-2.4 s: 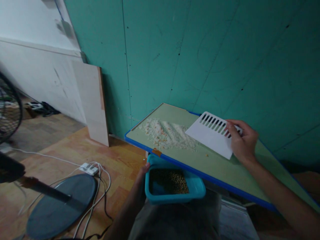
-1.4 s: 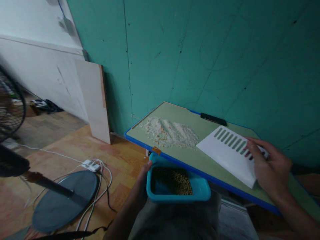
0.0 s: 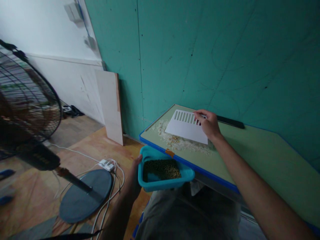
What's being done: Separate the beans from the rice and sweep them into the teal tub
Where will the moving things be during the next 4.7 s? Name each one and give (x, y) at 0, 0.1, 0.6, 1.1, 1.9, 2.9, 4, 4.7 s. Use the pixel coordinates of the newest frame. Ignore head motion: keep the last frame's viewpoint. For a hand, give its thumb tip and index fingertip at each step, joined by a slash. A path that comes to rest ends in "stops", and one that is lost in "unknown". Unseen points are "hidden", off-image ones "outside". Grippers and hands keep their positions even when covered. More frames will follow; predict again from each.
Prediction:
white slotted plastic scraper: (186, 127) (189, 126) (193, 129) (193, 129) (192, 132) (192, 134) (194, 134) (196, 133)
pile of rice mixed with beans: (178, 141) (177, 140) (176, 142) (176, 143) (167, 135) (166, 135) (168, 136) (169, 136)

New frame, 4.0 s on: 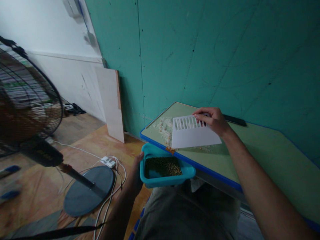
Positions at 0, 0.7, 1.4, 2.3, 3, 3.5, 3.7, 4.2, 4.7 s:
right hand: (194, 116)/(193, 118) (197, 115)/(197, 117) (197, 117)/(196, 118) (200, 113)/(199, 115) (197, 114)/(195, 115) stops

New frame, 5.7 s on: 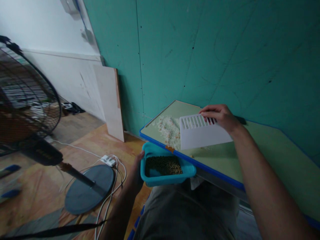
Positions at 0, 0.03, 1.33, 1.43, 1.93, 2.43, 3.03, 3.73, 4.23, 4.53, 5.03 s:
white slotted plastic scraper: (203, 131) (205, 131) (226, 132) (228, 134) (229, 139) (228, 141) (203, 119) (170, 135) (187, 125) (197, 121) (193, 119)
teal plastic tub: (166, 165) (166, 165) (174, 172) (175, 173) (173, 172) (175, 174) (169, 169) (159, 162) (159, 163) (160, 164) (165, 166)
pile of rice mixed with beans: (173, 133) (174, 133) (179, 132) (179, 132) (179, 132) (179, 132) (179, 132) (169, 125) (163, 121) (185, 130) (184, 129)
left hand: (145, 151)/(154, 152) (146, 151)/(154, 152) (153, 154)/(162, 154) (153, 154)/(163, 153) (153, 154)/(163, 152) (154, 154)/(164, 153) (147, 151)/(157, 151) (138, 148)/(147, 148) (139, 148)/(147, 149) (140, 149)/(148, 152) (146, 150)/(154, 152)
right hand: (201, 114)/(200, 116) (202, 114)/(201, 115) (232, 116)/(230, 116) (237, 119)/(235, 118) (235, 123)/(234, 123) (233, 124)/(231, 125) (214, 105)/(213, 105) (181, 122)/(177, 123) (198, 114)/(195, 115) (210, 109)/(207, 111) (205, 108)/(201, 109)

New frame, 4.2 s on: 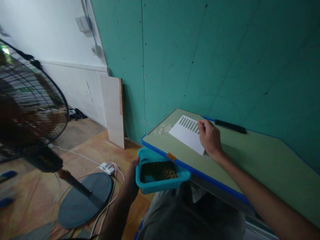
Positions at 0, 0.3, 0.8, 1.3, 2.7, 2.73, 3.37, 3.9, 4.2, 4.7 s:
white slotted plastic scraper: (189, 133) (198, 129) (195, 127) (193, 123) (188, 127) (188, 127) (190, 132) (186, 132) (184, 134) (188, 132)
teal plastic tub: (161, 172) (162, 173) (167, 175) (167, 176) (163, 173) stops
pile of rice mixed with beans: (165, 129) (186, 138) (185, 137) (186, 139) (180, 141) (179, 141) (177, 139) (176, 142) (176, 144) (176, 141)
left hand: (141, 156)/(149, 157) (142, 157)/(150, 160) (148, 158)/(155, 160) (148, 158)/(155, 162) (144, 157)/(152, 158) stops
right hand: (199, 123)/(196, 124) (210, 119)/(208, 120) (206, 117)/(201, 118) (206, 117)/(202, 116) (203, 123)/(200, 119) (203, 123)/(200, 118) (203, 121)/(200, 123) (198, 122)/(195, 122) (196, 123)/(192, 123) (200, 122)/(197, 122)

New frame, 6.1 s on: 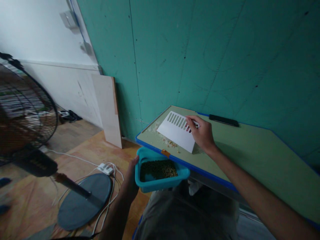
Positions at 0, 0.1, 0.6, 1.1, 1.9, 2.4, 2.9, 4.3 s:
white slotted plastic scraper: (178, 131) (178, 131) (175, 134) (173, 135) (174, 134) (173, 137) (172, 137) (171, 138)
pile of rice mixed with beans: (169, 142) (169, 142) (167, 145) (168, 148) (168, 146) (168, 149) (168, 150) hidden
right hand: (187, 119)/(184, 119) (187, 119)/(184, 119) (184, 121)/(181, 121) (183, 122)/(180, 122) (184, 121)/(181, 121) (181, 123)/(179, 124) stops

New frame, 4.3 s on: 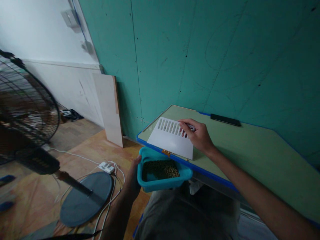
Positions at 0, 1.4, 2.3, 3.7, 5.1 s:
white slotted plastic scraper: (171, 137) (172, 137) (171, 137) (170, 136) (178, 130)
right hand: (180, 124)/(178, 124) (181, 124)/(177, 123) (180, 124)/(177, 123) (181, 123)/(177, 123) (188, 118)/(186, 119)

